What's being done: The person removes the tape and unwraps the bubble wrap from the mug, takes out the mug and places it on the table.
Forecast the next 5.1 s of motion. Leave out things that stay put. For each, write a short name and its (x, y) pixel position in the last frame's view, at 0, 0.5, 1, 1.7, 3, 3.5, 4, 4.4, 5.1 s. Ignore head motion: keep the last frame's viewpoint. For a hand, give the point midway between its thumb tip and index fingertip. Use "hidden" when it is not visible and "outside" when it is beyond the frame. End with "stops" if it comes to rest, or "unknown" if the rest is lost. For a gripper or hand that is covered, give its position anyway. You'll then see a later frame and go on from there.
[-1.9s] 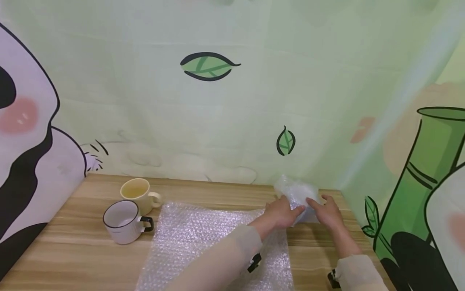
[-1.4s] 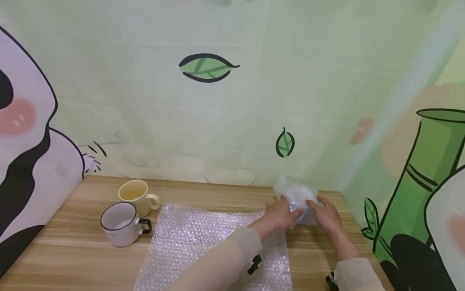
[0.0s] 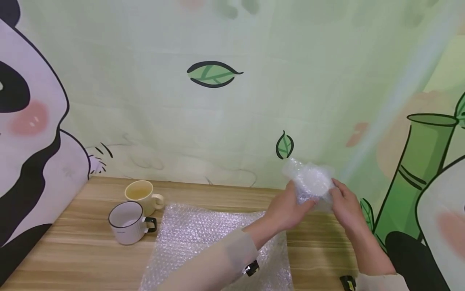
light blue mug: (313, 186) (300, 191) (278, 205) (241, 228) (227, 246) (231, 250) stops
bubble wrap sheet: (311, 184) (300, 191) (276, 208) (240, 232) (226, 251) (233, 254) (232, 253) (233, 251) (236, 254)
left hand: (297, 186) (279, 186) (260, 200) (226, 223) (212, 237) (223, 247) (220, 239) (223, 238) (226, 237)
right hand: (323, 178) (308, 185) (285, 200) (251, 222) (237, 242) stops

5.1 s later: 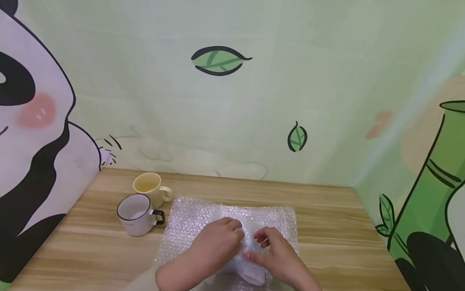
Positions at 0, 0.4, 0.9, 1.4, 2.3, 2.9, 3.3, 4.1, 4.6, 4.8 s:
bubble wrap sheet: (243, 251) (244, 258) (243, 261) (244, 261) (239, 256) (230, 253) (225, 252) (218, 248) stops
left hand: (234, 233) (243, 234) (244, 235) (244, 234) (237, 231) (225, 221) (210, 216) (183, 208) (171, 205) (178, 209)
right hand: (245, 239) (245, 239) (244, 240) (244, 241) (240, 237) (235, 238) stops

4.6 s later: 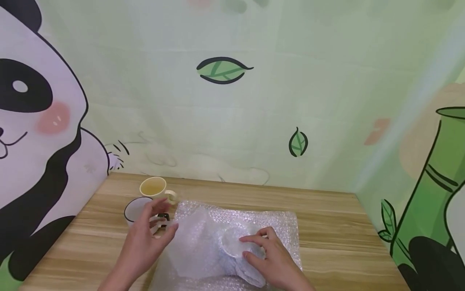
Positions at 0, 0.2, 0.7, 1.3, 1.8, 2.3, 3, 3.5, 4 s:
left hand: (176, 207) (182, 210) (206, 235) (207, 244) (205, 238) (203, 238) (198, 239) (206, 238) (233, 230)

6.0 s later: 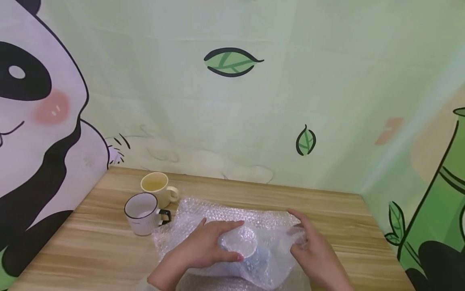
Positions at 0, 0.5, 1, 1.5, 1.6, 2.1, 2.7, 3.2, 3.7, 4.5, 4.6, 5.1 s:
right hand: (284, 221) (267, 228) (252, 235) (260, 245) (259, 251) (261, 260) (268, 256) (275, 261) (276, 264) (263, 242) stops

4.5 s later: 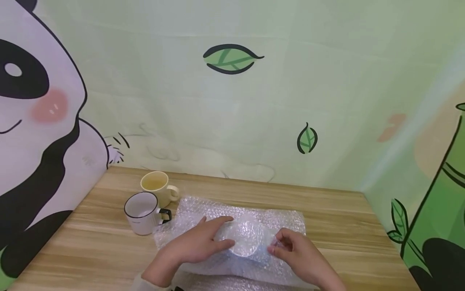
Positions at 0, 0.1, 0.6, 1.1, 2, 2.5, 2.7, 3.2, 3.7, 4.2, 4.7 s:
bubble wrap sheet: (245, 252) (245, 252) (245, 251) (245, 254) (243, 270) (240, 274) (241, 274) (241, 275) (241, 272) stops
left hand: (232, 222) (231, 224) (226, 230) (226, 233) (221, 271) outside outside (218, 274) (214, 270) stops
right hand: (265, 240) (265, 240) (265, 238) (264, 239) (267, 280) outside outside (266, 273) (262, 273) stops

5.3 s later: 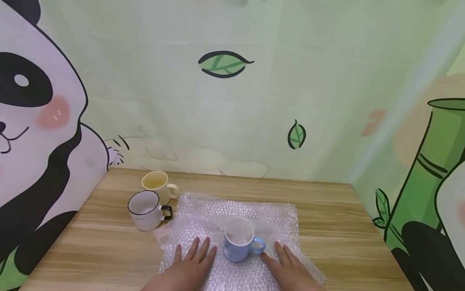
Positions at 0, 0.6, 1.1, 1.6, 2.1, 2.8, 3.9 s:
bubble wrap sheet: (240, 260) (240, 260) (239, 259) (238, 257) (239, 254) (238, 250) (239, 248)
left hand: (213, 262) (202, 227) (217, 213) (219, 204) (222, 198) (214, 197) (211, 228)
right hand: (256, 265) (272, 230) (258, 216) (255, 209) (255, 205) (258, 203) (256, 234)

